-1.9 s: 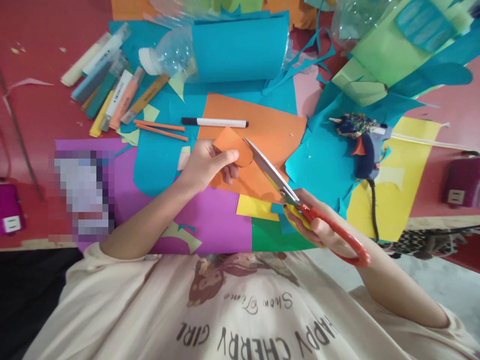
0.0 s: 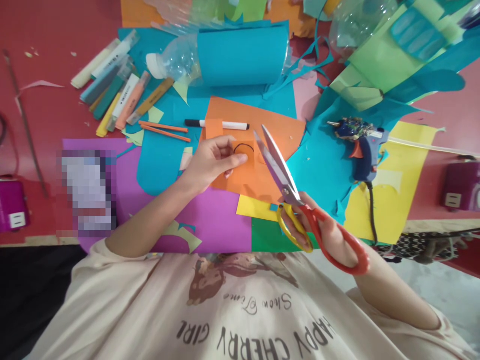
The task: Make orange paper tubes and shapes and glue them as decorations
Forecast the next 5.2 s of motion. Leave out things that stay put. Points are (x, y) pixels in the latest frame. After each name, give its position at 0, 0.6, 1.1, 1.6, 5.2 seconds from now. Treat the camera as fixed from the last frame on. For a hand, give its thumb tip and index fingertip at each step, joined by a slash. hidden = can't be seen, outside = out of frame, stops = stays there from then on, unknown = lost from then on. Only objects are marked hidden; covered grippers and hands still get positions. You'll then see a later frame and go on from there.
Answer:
rounded orange paper piece: (244, 156) (244, 167) (244, 169) (248, 168) (230, 156)
left hand: (249, 161)/(237, 158) (249, 165)/(238, 166) (253, 166)/(236, 167) (254, 167)/(235, 174) (243, 160)/(238, 175)

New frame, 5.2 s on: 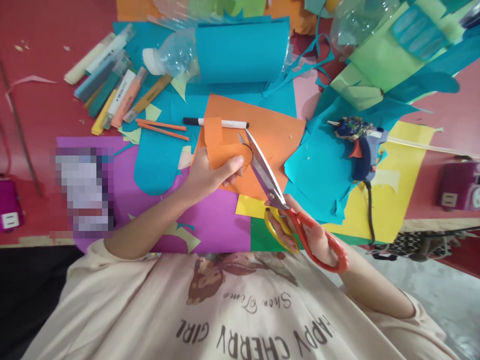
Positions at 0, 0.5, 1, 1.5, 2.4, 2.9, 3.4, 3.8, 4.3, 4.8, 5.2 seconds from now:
red and yellow handled scissors: (285, 208) (286, 208) (287, 209) (289, 210) (289, 211) (300, 199) (310, 187) (262, 117) (242, 95) stops
rounded orange paper piece: (229, 155) (229, 151) (229, 146) (228, 143) (227, 139) (227, 139) (191, 110) (169, 102) (169, 104) (246, 163) (256, 157)
left hand: (243, 160)/(237, 175) (241, 157)/(235, 173) (241, 155)/(233, 170) (237, 152)/(232, 169) (239, 149)/(225, 170) (238, 148)/(228, 167) (204, 112)/(196, 140) (180, 94)/(178, 130) (177, 93)/(176, 130) (260, 173)/(230, 185) (216, 154)/(221, 129)
right hand: (318, 226)/(263, 214) (315, 230)/(265, 214) (310, 229)/(275, 219) (311, 232)/(277, 221) (309, 236)/(274, 218) unknown

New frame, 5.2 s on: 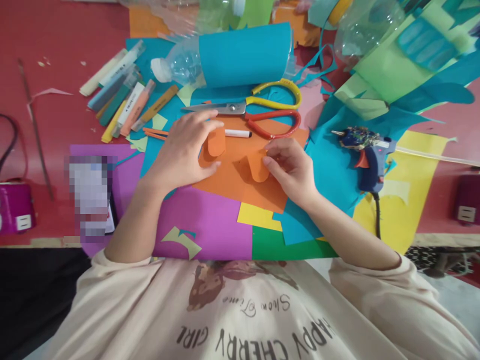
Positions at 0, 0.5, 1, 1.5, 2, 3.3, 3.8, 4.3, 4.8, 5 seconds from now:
rounded orange paper piece: (259, 166) (253, 173) (248, 176) (243, 186) (246, 179) (248, 180) (248, 180) (245, 178) (241, 172) (240, 169)
rounded orange paper piece: (217, 141) (232, 168) (241, 164) (240, 158) (248, 142) (249, 147) (248, 147) (243, 144) (236, 135) (234, 132)
dark blue hot glue gun: (369, 153) (369, 153) (369, 153) (369, 153) (369, 153) (426, 166) (456, 162) (358, 170) (309, 152) (296, 153)
left hand: (219, 162)/(224, 138) (226, 151)/(232, 153) (246, 170)/(245, 160) (243, 170)/(235, 145) (245, 172)/(253, 160) (244, 174)/(255, 161) (246, 174)/(255, 160) (245, 175)/(251, 148) (242, 169)/(243, 133) (241, 169)/(239, 129)
right hand: (262, 157)/(263, 154) (255, 166)/(253, 171) (255, 170)/(252, 172) (249, 177)/(244, 176) (257, 175)/(258, 168) (366, 177)/(385, 163) (398, 179)/(404, 166) (331, 196)/(328, 191) (288, 170)/(288, 170) (276, 171)/(280, 172)

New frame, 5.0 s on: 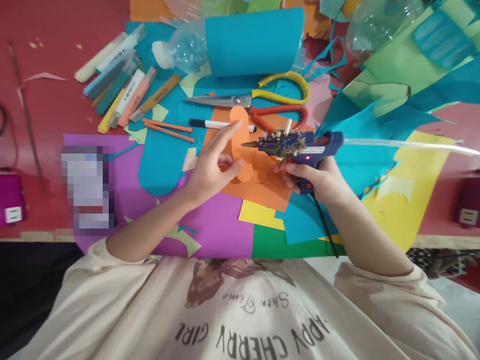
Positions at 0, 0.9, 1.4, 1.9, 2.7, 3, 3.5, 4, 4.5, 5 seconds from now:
dark blue hot glue gun: (301, 150) (294, 161) (294, 160) (294, 160) (297, 159) (298, 159) (300, 158) (302, 156) stops
left hand: (244, 164)/(243, 122) (248, 174)/(250, 128) (248, 175)/(251, 129) (249, 175)/(251, 128) (247, 174)/(249, 128) (247, 173)/(249, 128) stops
right hand: (280, 167)/(284, 169) (273, 175)/(280, 177) (274, 174)/(281, 175) (273, 174)/(281, 176) (276, 173)/(285, 175) (276, 172)/(287, 176) (278, 172)/(289, 176) (280, 172)/(289, 175) stops

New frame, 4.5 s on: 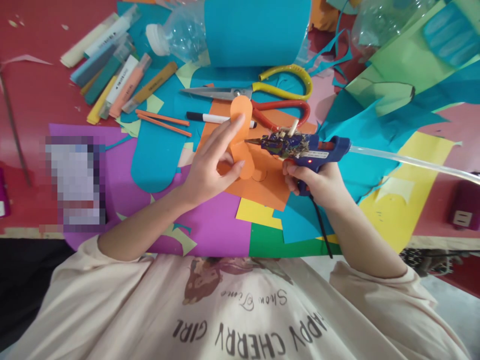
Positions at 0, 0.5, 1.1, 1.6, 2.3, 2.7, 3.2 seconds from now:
rounded orange paper piece: (243, 161) (242, 160) (242, 159) (240, 155) (237, 153) stops
rounded orange paper piece: (241, 116) (240, 115) (239, 114) (232, 107) (228, 103) (227, 103) (231, 106)
dark blue hot glue gun: (306, 153) (307, 153) (307, 151) (368, 139) (367, 151) stops
left hand: (245, 167)/(250, 119) (245, 168)/(247, 119) (244, 167)/(246, 119) (240, 163)/(233, 112) (239, 162)/(230, 107) (236, 155)/(232, 102) (239, 158)/(235, 105)
right hand: (282, 169)/(291, 172) (283, 169)/(292, 171) (283, 168)/(293, 172) (343, 161)/(344, 154) (358, 159)/(383, 151) (287, 165)/(282, 160) (255, 169)/(251, 159)

